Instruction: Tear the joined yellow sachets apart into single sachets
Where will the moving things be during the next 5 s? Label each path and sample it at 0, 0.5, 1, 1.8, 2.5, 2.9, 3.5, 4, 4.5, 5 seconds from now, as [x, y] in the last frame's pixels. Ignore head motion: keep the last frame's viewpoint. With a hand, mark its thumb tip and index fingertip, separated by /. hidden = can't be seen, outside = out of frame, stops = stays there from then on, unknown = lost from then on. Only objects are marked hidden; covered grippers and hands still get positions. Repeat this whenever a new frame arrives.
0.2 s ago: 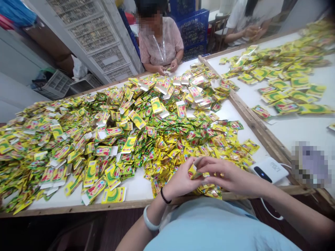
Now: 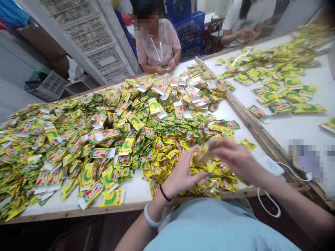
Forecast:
small yellow-green carton: [149, 132] [149, 132] [149, 132] [153, 138] [157, 145] [176, 166] [192, 169] hidden hidden hidden
bunch of green and yellow sachets: hidden [195, 132] [179, 146] [193, 149] [197, 143] [181, 153] hidden hidden hidden hidden
left hand: [205, 172]/[200, 148] [159, 149]/[159, 145] [175, 150]/[174, 149] unknown
right hand: [221, 153]/[213, 154] [194, 137]/[193, 139] [181, 147]/[181, 137] [193, 151]/[191, 149] [195, 148]/[193, 144] [186, 159]/[180, 161] [206, 160]/[201, 164] [194, 139]/[190, 134] [193, 146]/[189, 144] [197, 161]/[195, 156]

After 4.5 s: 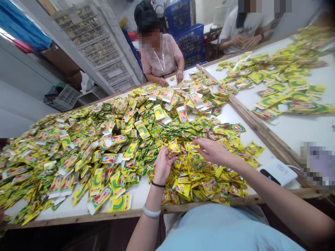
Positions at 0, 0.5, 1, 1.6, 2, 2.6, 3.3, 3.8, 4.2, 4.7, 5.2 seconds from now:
small yellow-green carton: [142, 130] [142, 130] [142, 130] [138, 128] [151, 137] [181, 163] [188, 165] [193, 175] [240, 116] hidden hidden
bunch of green and yellow sachets: [192, 146] [192, 149] [182, 153] [191, 148] [201, 139] [182, 153] [192, 156] hidden hidden hidden hidden
bunch of green and yellow sachets: hidden hidden hidden hidden hidden hidden hidden hidden hidden [209, 137] [189, 148]
left hand: [168, 148]/[168, 147] [173, 152]/[168, 149] [178, 153]/[179, 150] [149, 129]/[136, 127] [155, 135]/[157, 134] [192, 168]/[190, 163] [197, 171]/[196, 165] [204, 187]/[203, 168] [191, 157]/[190, 149] [177, 145]/[174, 146] [185, 151]/[185, 146]
right hand: [197, 150]/[193, 148] [202, 165]/[200, 160] [184, 154]/[190, 155] [194, 156]/[192, 153] [199, 143]/[197, 139] [191, 155]/[180, 156] [195, 160]/[187, 159] [203, 175]/[202, 181] [240, 133]/[237, 125] [208, 140]/[211, 143] [193, 151]/[196, 149]

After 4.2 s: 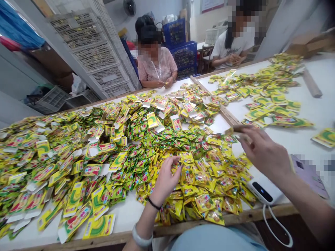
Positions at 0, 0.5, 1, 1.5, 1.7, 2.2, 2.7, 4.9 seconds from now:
small yellow-green carton: [118, 161] [118, 161] [118, 161] [118, 161] [118, 156] [157, 177] hidden hidden
bunch of green and yellow sachets: hidden [202, 148] [183, 160] [197, 164] [196, 157] [174, 175] [202, 174] hidden
left hand: [184, 170]/[184, 161] [170, 156]/[167, 157] [179, 164]/[178, 157] [125, 165]/[118, 155] [118, 165]/[118, 160] [151, 172]/[148, 157] unknown
right hand: [233, 146]/[230, 137] [202, 152]/[205, 154] [187, 164]/[190, 162] [202, 169]/[199, 171] [198, 164]/[198, 165] [181, 183]/[174, 174] [204, 182]/[201, 176] unknown

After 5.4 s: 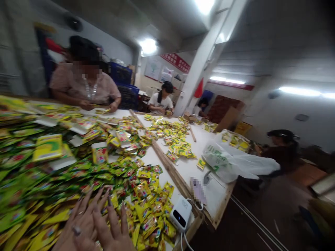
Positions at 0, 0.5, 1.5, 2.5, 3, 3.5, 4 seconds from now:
small yellow-green carton: [48, 148] [48, 148] [48, 148] [48, 148] [48, 148] [46, 154] [100, 234]
bunch of green and yellow sachets: hidden hidden [120, 199] [100, 205] [116, 221] [137, 212] [105, 211]
left hand: [107, 217]/[112, 193] [107, 216]/[108, 193] [101, 216]/[102, 207] [94, 204]/[105, 195] [68, 161]/[59, 156] [43, 167]/[28, 157] outside
right hand: outside/[79, 231] [126, 208]/[122, 191] [123, 198]/[125, 198] [100, 217]/[103, 199] [120, 223]/[118, 228] [135, 219]/[133, 215] [108, 214]/[105, 207]

